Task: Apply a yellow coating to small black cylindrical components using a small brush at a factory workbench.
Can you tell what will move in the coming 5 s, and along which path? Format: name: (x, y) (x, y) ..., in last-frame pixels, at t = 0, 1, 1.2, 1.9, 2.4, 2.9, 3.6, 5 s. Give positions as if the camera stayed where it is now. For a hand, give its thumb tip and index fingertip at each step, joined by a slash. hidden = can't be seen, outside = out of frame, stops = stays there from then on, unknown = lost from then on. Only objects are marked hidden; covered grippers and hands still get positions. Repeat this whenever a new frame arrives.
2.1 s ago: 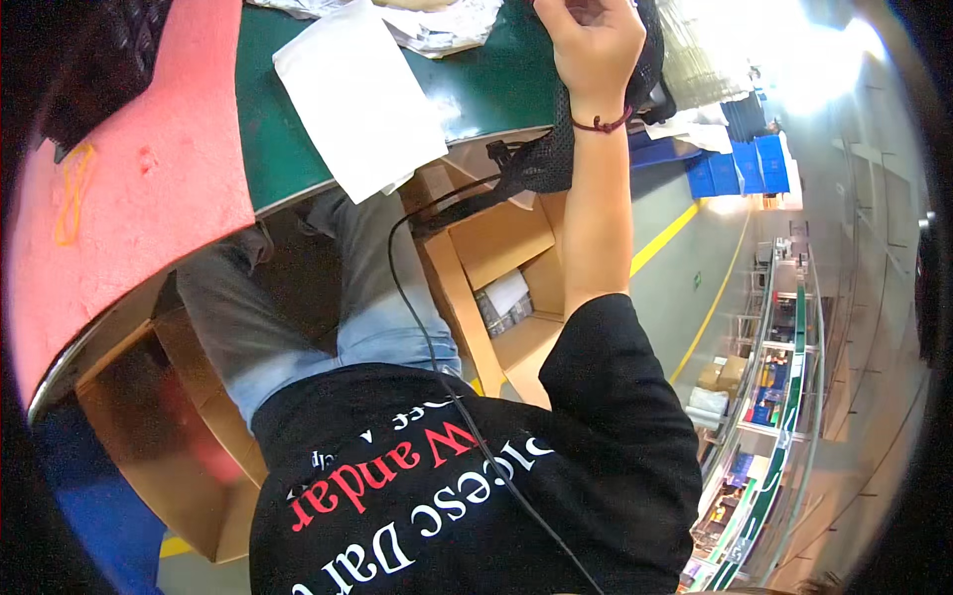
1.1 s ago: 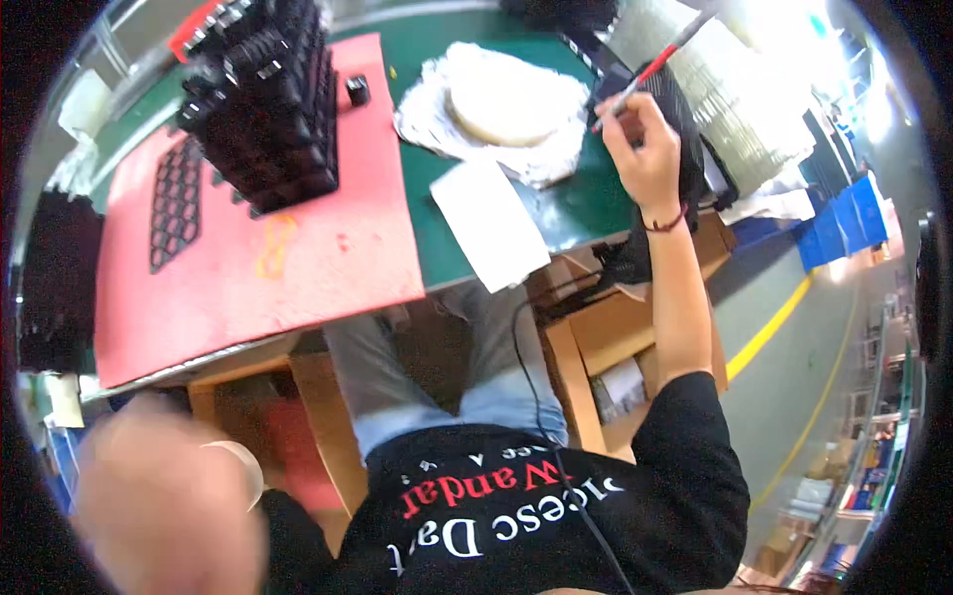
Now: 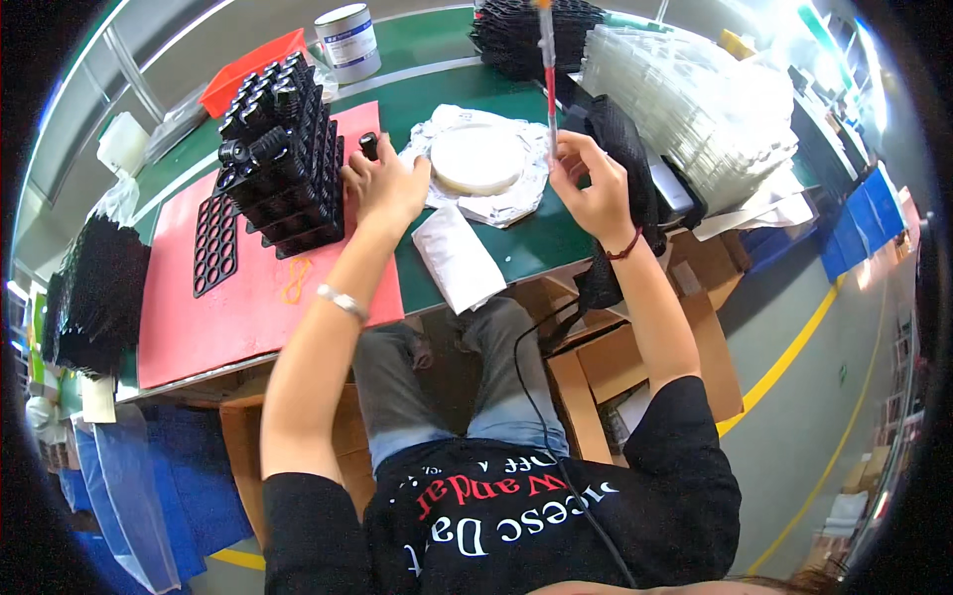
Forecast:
red and silver paintbrush: (549, 67) (536, 110) (530, 106) (520, 109) (543, 104) (543, 113) (528, 106) (493, 133)
black cylindrical component: (369, 146) (380, 219) (378, 214) (373, 215) (376, 213) (380, 215) (377, 215) (386, 217)
left hand: (417, 163)/(375, 140) (403, 272)/(405, 237) (397, 268)/(401, 234) (392, 254)/(395, 224) (391, 244)/(395, 217) (389, 239)/(394, 215) (382, 228)/(385, 215) (376, 227)/(384, 203)
right hand: (555, 164)/(560, 148) (578, 90)/(568, 103) (560, 85)/(557, 97) (556, 73)/(548, 99) (606, 56)/(583, 82) (614, 44)/(587, 70) (598, 41)/(579, 54) (565, 54)/(543, 73)

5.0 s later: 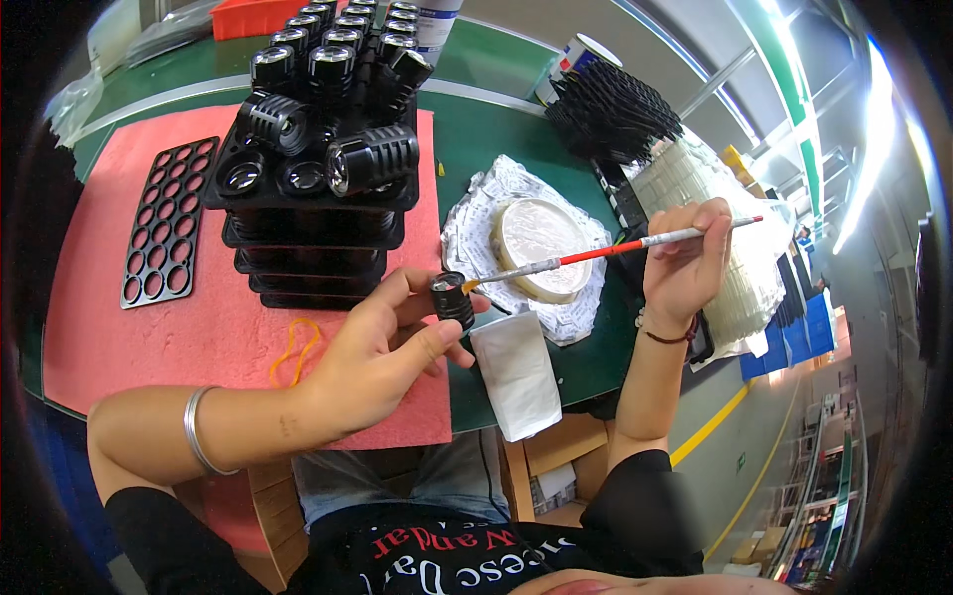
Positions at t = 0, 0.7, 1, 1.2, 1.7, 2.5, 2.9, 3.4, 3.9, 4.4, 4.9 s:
red and silver paintbrush: (614, 250) (636, 190) (639, 181) (637, 184) (640, 181) (649, 184) (688, 236) (680, 254) (655, 236) (656, 231) (666, 259)
black cylindrical component: (451, 300) (213, 372) (184, 120) (206, 136) (197, 138) stops
black cylindrical component: (276, 122) (276, 122) (276, 122) (276, 122) (276, 122) (256, 126) (378, 452) (415, 341) (413, 330) (415, 324) (410, 331)
left hand: (457, 328)/(459, 286) (238, 388)/(198, 326) (190, 129)/(184, 114) (210, 151)/(206, 137) (169, 86)/(169, 59) (241, 134)/(255, 69) (396, 466)/(418, 439) (428, 364)/(437, 330) (427, 344)/(437, 323) (426, 349)/(429, 320) (426, 357)/(426, 326)
right hand: (733, 221)/(701, 224) (726, 206)/(708, 203) (726, 197)/(706, 195) (721, 198)/(703, 194) (723, 198)/(703, 195) (725, 202)/(704, 197) (733, 222)/(705, 222) (710, 246)/(678, 245) (748, 220)/(719, 226) (757, 224)/(726, 231) (760, 246)/(724, 256)

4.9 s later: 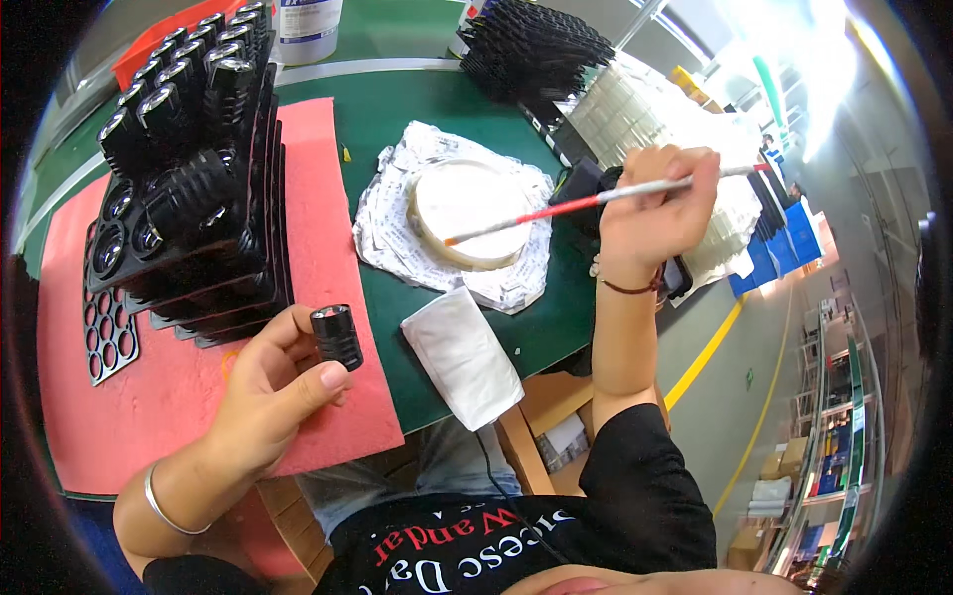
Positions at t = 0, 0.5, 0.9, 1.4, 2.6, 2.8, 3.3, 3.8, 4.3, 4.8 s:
red and silver paintbrush: (608, 196) (593, 174) (575, 189) (531, 240) (549, 184) (549, 166) (557, 138) (556, 134) (562, 118) (557, 114)
black cylindrical component: (337, 338) (343, 329) (353, 319) (361, 314) (379, 365) (347, 502) (104, 208) stops
left hand: (340, 370)/(343, 333) (340, 367)/(345, 331) (343, 358)/(345, 324) (352, 363)/(345, 330) (353, 418)/(358, 356) (328, 537)/(308, 478) (107, 215)/(101, 202) (84, 212)/(74, 192) (196, 221)/(147, 143) (206, 236)/(182, 162)
right hand: (721, 163)/(678, 181) (721, 147)/(689, 160) (716, 146)/(684, 160) (708, 170)/(664, 178) (688, 137)/(658, 153) (685, 131)/(658, 142) (675, 125)/(653, 130) (678, 126)/(655, 130) (677, 125)/(654, 123) (678, 123)/(654, 122)

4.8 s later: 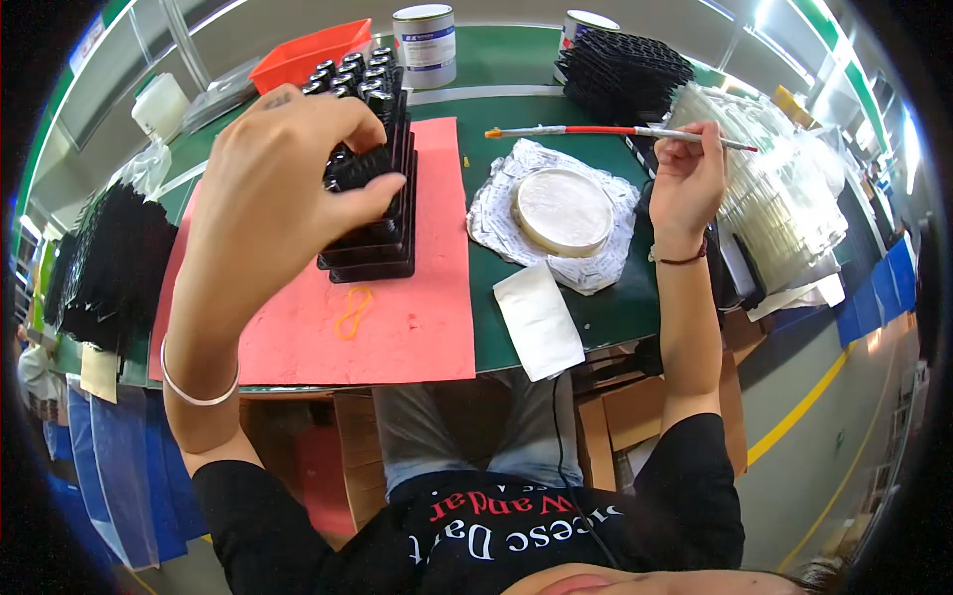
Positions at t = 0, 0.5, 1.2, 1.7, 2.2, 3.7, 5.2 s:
red and silver paintbrush: (622, 131) (627, 139) (603, 193) (596, 208) (588, 214) (635, 135) (639, 132)
black cylindrical component: (362, 170) (456, 291) (453, 254) (441, 251) (450, 258) (218, 161) hidden
black cylindrical component: (309, 129) (309, 129) (309, 129) (309, 129) (309, 129) (309, 129) (289, 120)
left hand: (377, 178)/(369, 141) (457, 304)/(475, 266) (412, 265)/(433, 237) (417, 265)/(430, 231) (430, 280)/(424, 248) (225, 169)/(215, 161) (291, 132)/(268, 115)
right hand: (723, 131)/(701, 131) (728, 133)/(698, 132) (732, 180)/(706, 171) (726, 172)/(693, 173) (719, 167)/(685, 177) (737, 145)/(719, 141) (724, 138)/(696, 135)

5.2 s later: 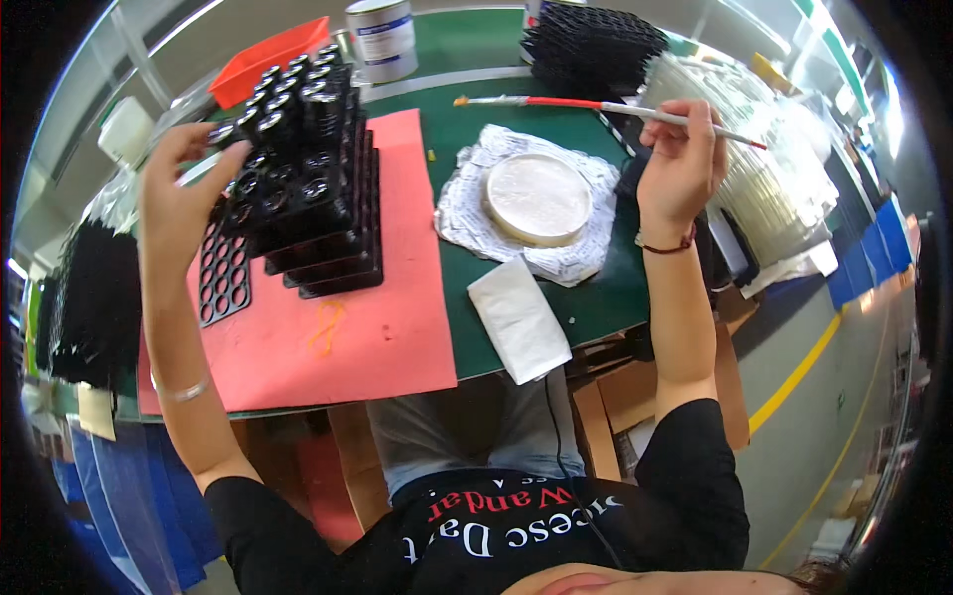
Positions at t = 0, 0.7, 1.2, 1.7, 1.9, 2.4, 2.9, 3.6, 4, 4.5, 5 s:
red and silver paintbrush: (610, 106) (637, 160) (618, 144) (577, 202) (575, 199) (577, 191) (594, 134) (589, 110) (584, 108) (596, 105) (605, 107)
black cylindrical component: (225, 138) (434, 309) (429, 289) (415, 274) (415, 273) (415, 270) (410, 326) (223, 203) (231, 205) (228, 208) (224, 213)
folded white tissue: (518, 320) (518, 320) (518, 320) (518, 320) (518, 320) (518, 320) (518, 320) (518, 320) (518, 320) (518, 320) (205, 331)
left hand: (229, 150)/(206, 135) (417, 324)/(431, 295) (435, 318)/(432, 289) (419, 298)/(419, 283) (420, 299)/(416, 283) (417, 299)/(423, 267) (420, 356)/(406, 302) (247, 200)/(241, 198) (240, 208)/(234, 209) (511, 396)/(502, 347) (208, 355)/(192, 343)
right hand: (707, 107)/(675, 105) (677, 122)/(646, 139) (731, 106)/(700, 121) (709, 119)/(668, 142) (706, 121)/(665, 143) (698, 116)/(661, 138) (708, 105)/(680, 114) (686, 98)/(657, 100) (677, 94)/(651, 99) (667, 93)/(635, 99) (681, 95)/(648, 96)

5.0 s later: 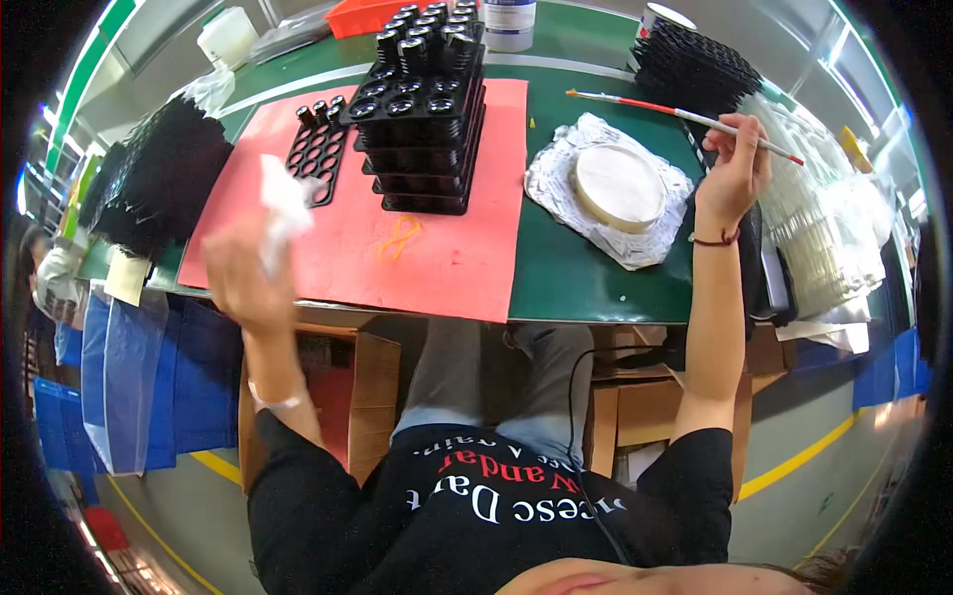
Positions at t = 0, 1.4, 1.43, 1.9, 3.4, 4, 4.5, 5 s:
red and silver paintbrush: (685, 115) (701, 129) (697, 126) (706, 172) (664, 180) (638, 190) (647, 187) (654, 167)
black cylindrical component: (387, 45) (306, 55) (285, 102) (485, 236) (490, 213) (491, 209) (497, 212) (492, 243)
folded white tissue: (284, 205) hidden hidden (238, 182) stops
left hand: (278, 229)/(268, 213) (314, 74)/(284, 55) (296, 100)/(261, 81) (477, 257)/(479, 234) (484, 223)/(484, 223) (485, 219)/(482, 223) (485, 222)/(490, 218) (476, 266)/(489, 231)
right hand: (751, 119)/(723, 114) (761, 128)/(728, 126) (761, 126)/(726, 125) (768, 162)/(736, 174) (774, 136)/(742, 147) (753, 144)/(721, 160) (754, 137)/(725, 154) (756, 129)/(729, 147)

